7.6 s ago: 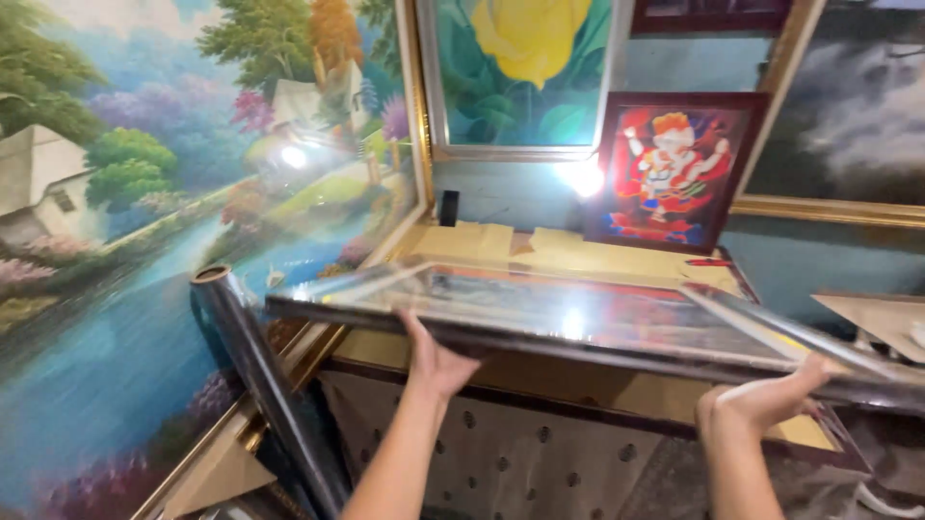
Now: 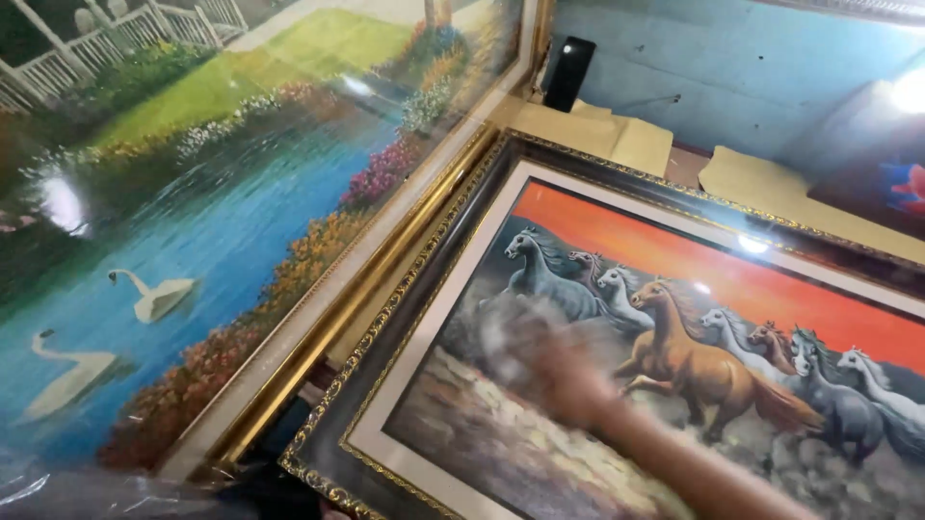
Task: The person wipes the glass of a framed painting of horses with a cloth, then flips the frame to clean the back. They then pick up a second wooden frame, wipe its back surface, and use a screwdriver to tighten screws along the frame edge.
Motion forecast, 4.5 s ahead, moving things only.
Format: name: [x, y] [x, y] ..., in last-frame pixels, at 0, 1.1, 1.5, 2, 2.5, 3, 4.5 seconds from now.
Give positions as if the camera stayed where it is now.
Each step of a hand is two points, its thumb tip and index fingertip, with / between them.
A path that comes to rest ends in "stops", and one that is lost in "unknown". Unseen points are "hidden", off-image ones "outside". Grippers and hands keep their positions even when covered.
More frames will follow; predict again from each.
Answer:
framed painting of horses: [672, 397] [658, 377] [650, 364] stops
grey-white cloth: [517, 344] outside outside outside outside outside [503, 161]
left hand: outside/[321, 474] [333, 486]/[327, 476] outside outside outside [800, 468]/[808, 434] [475, 205]/[451, 175]
right hand: [558, 332]/[556, 307] outside outside outside outside outside [470, 178]/[472, 163]

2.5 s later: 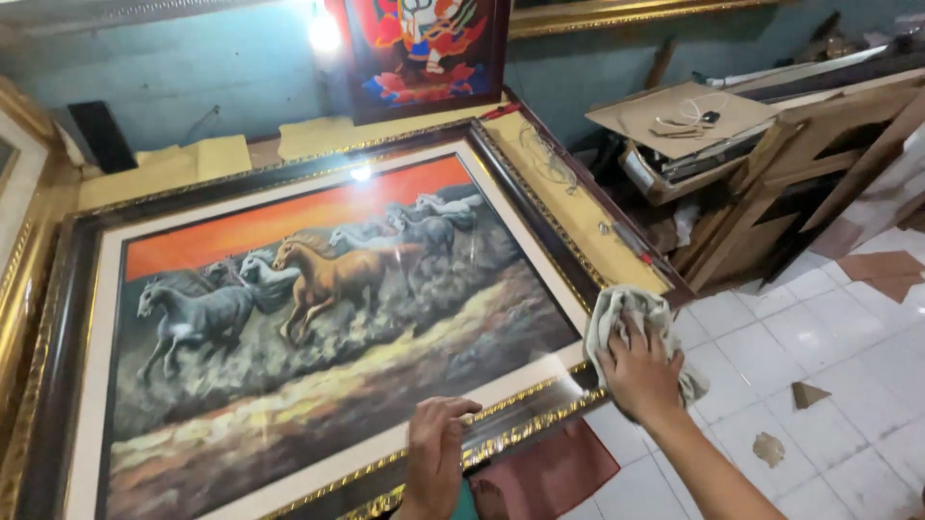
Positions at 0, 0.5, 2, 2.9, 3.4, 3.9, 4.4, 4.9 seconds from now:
grey-white cloth: [636, 339] [511, 161] [86, 240] [315, 423] [483, 328] [519, 401] [689, 239] [640, 262]
left hand: [453, 412]/[477, 405] [426, 275]/[415, 254] [67, 294]/[19, 287] [343, 342]/[314, 324] [371, 430]/[349, 405] [431, 444]/[415, 405] [509, 334]/[502, 311] [478, 300]/[469, 288]
right hand: [592, 347]/[599, 326] [476, 173]/[479, 172] [56, 276]/[53, 263] [355, 395]/[345, 364] [442, 367]/[447, 333] [517, 451]/[502, 433] [672, 247]/[682, 231] [612, 226]/[614, 242]

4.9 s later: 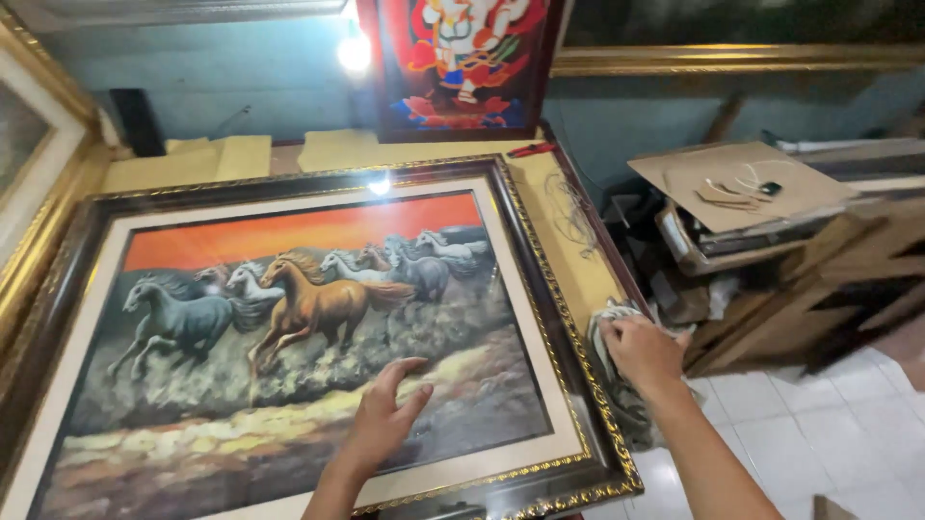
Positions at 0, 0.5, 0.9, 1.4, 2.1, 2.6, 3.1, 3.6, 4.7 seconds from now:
framed painting of horses: [301, 344] [324, 346] [318, 348] [304, 346] [309, 329] [301, 276] [313, 249] [258, 281] [221, 213]
grey-white cloth: [624, 364] hidden hidden hidden hidden hidden hidden hidden [574, 275]
left hand: [427, 382]/[425, 362] [139, 345]/[111, 327] [95, 333]/[58, 321] [40, 304]/[25, 340] [13, 287]/[19, 336] outside [12, 241]/[25, 253] outside outside
right hand: [599, 320]/[603, 332] [519, 251]/[535, 237] [498, 258]/[518, 238] [543, 243]/[567, 259] [569, 233]/[583, 261] [617, 182]/[598, 194] [585, 195]/[570, 196] [601, 43]/[670, 69] [622, 237]/[673, 270]

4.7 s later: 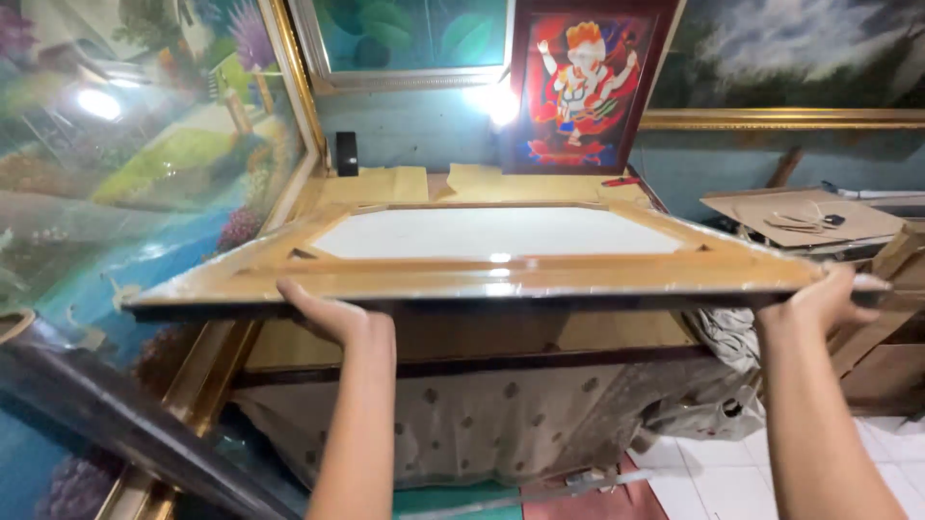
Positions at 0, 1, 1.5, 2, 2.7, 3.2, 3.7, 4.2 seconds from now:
framed painting of horses: [491, 234] [485, 278] stops
grey-white cloth: [730, 339] [730, 339] [730, 339] [703, 312] [690, 350] [443, 379] [528, 395] [291, 372]
left hand: [284, 284]/[300, 297] [334, 407]/[348, 419] [447, 430]/[480, 436] [620, 340]/[630, 351] [627, 352]/[619, 346] [440, 389]/[428, 376] [323, 435]/[314, 430] [258, 409]/[238, 404]
right hand: [831, 273]/[878, 310] [708, 377]/[707, 377] [752, 371]/[790, 365] [719, 344]/[702, 314] [660, 344]/[658, 318] [427, 417]/[415, 389] [499, 397]/[509, 364] [273, 377]/[250, 360]

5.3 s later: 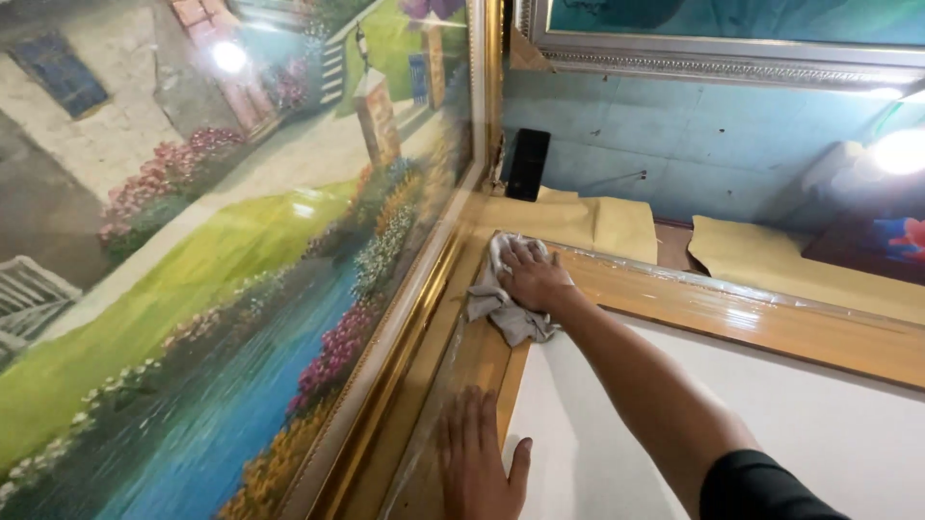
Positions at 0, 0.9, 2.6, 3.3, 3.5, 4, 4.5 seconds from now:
grey-white cloth: [509, 292] [519, 337] outside outside outside hidden outside
left hand: [526, 436]/[489, 391] [500, 426]/[452, 385] outside outside unknown
right hand: [507, 272]/[512, 246] [512, 324]/[504, 305] outside outside outside unknown

